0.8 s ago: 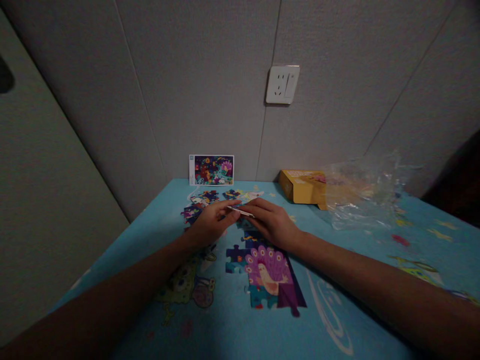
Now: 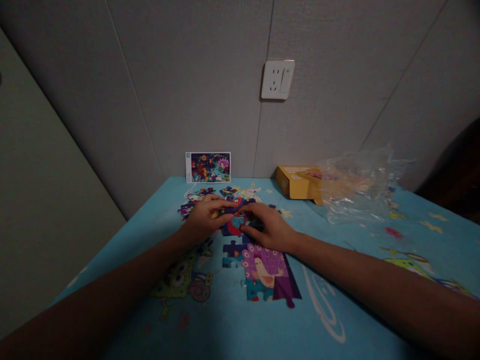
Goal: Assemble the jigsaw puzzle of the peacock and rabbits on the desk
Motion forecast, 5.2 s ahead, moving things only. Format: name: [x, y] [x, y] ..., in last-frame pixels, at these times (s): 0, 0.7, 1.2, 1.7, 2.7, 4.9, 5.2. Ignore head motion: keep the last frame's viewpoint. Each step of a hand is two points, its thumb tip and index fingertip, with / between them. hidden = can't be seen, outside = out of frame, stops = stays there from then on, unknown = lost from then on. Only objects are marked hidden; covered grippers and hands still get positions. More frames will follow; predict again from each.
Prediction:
red and blue puzzle piece: [235, 222] [220, 206] hidden hidden hidden [220, 206] [220, 206]
dark red puzzle piece: hidden [257, 193] [252, 202] [250, 201] stops
left hand: [231, 216]/[236, 204] [219, 204]/[217, 192] [228, 223]/[228, 210] [227, 224]/[225, 211] [224, 224]/[223, 213] unknown
right hand: [242, 228]/[238, 213] [263, 194]/[262, 203] [251, 209]/[254, 204] [252, 210]/[255, 210] [267, 217]/[268, 204] [271, 197]/[275, 208] [271, 200]/[275, 194]

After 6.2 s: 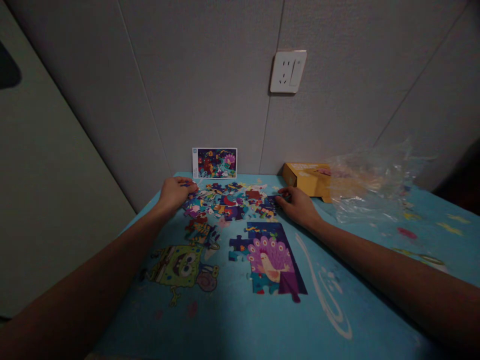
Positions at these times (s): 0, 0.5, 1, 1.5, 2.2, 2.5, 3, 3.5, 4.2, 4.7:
teal puzzle piece with green plant: hidden hidden hidden hidden hidden hidden hidden [245, 221] [247, 211] [247, 210]
left hand: [197, 187]/[195, 183] [202, 192]/[190, 186] [193, 210]/[192, 199] [203, 210]/[195, 203] [207, 200]/[208, 189] [205, 194]/[204, 189] [205, 181]/[206, 185] [243, 216]/[245, 220] [240, 215]/[248, 205] [241, 216]/[238, 214]
right hand: [278, 196]/[279, 193] [278, 196]/[280, 192] [279, 197]/[279, 193] [279, 199]/[278, 195] [279, 199]/[278, 196] [279, 199]/[278, 197] [279, 197]/[277, 195] [250, 227]/[243, 212] [250, 218]/[255, 230] [253, 211]/[262, 219]

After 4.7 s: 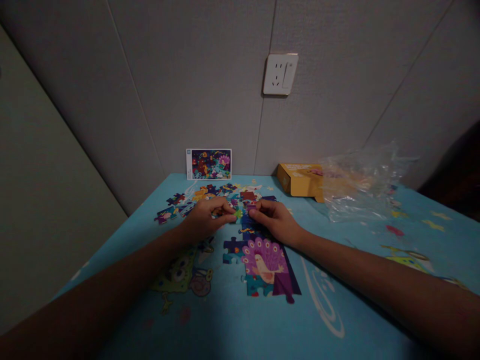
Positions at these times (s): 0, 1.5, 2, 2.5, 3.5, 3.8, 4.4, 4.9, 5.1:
assembled peacock puzzle section: [264, 259] [241, 241] [241, 242] [241, 241] [244, 246] stops
teal puzzle piece with green plant: [241, 212] [253, 236] [249, 245] [250, 255] [266, 301] stops
left hand: [235, 218]/[232, 216] [223, 248]/[229, 236] [237, 256]/[246, 234] [241, 265]/[245, 241] [252, 279]/[258, 280] [252, 276]/[258, 278] stops
right hand: [247, 212]/[256, 221] [251, 221]/[247, 225] [254, 238]/[248, 231] [258, 252]/[251, 241] [265, 276]/[268, 261] [265, 275]/[270, 262] [267, 279]/[271, 262] stops

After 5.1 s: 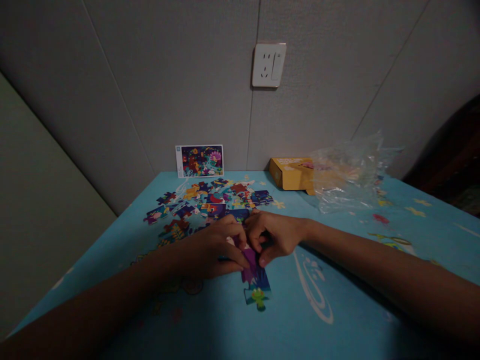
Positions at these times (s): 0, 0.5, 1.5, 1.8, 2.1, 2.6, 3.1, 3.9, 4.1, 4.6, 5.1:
purple puzzle piece with orange spot: [215, 210] [215, 210] [215, 210] [215, 210] [215, 210] [215, 210] [215, 210] [218, 206] [218, 208] [224, 207] [233, 223]
left hand: [245, 269]/[249, 272] [246, 268]/[249, 273] [243, 268]/[249, 267] [215, 251]/[212, 233] [207, 244]/[202, 227] [218, 238]/[209, 227] [179, 187]/[179, 193] [219, 221]/[222, 202] [220, 220]/[223, 205] [232, 223]/[233, 200] [233, 231]/[237, 214]
right hand: [260, 275]/[264, 256] [260, 274]/[265, 256] [255, 269]/[263, 253] [248, 249]/[249, 247] [247, 249]/[239, 242] [248, 259]/[247, 248] [248, 259]/[259, 246] [247, 258]/[257, 246] [245, 249]/[255, 244] [243, 232]/[227, 210] [246, 237]/[230, 223]

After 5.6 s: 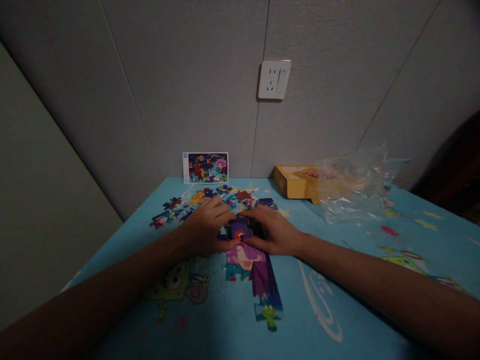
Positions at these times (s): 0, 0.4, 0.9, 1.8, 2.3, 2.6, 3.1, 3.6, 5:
red and blue puzzle piece: [221, 208] [221, 208] [221, 208] [232, 205] [230, 211] [231, 211] [241, 201] [247, 202] hidden
purple puzzle piece with orange spot: [241, 230] [240, 232] [248, 208] [250, 203] [250, 203] hidden hidden hidden hidden
left hand: [238, 239]/[235, 223] [237, 240]/[235, 224] [218, 217]/[212, 200] [226, 213]/[222, 208] [229, 215]/[226, 216] [218, 209]/[219, 200] [198, 198]/[203, 194] [196, 201]/[195, 198] [217, 203]/[225, 198]
right hand: [246, 241]/[239, 216] [244, 245]/[243, 224] [249, 218]/[249, 201] [251, 231]/[237, 207] [251, 235]/[234, 212] [251, 236]/[235, 219] [252, 225]/[244, 203] [251, 221]/[249, 206] [254, 230]/[236, 210]

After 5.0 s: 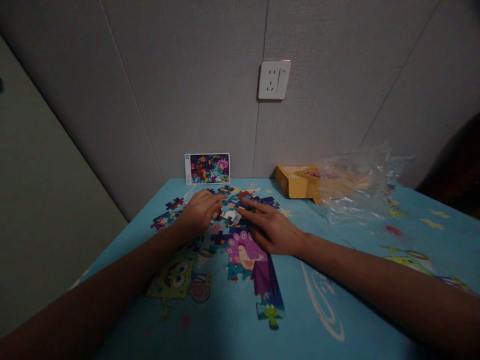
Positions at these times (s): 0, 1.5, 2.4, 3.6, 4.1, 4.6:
white and teal puzzle piece: [231, 215] [246, 203] stops
left hand: [218, 203]/[227, 199] [209, 204]/[203, 203] [211, 209]/[207, 201] [211, 211]/[207, 204] stops
right hand: [256, 230]/[237, 210] [253, 218]/[253, 206] stops

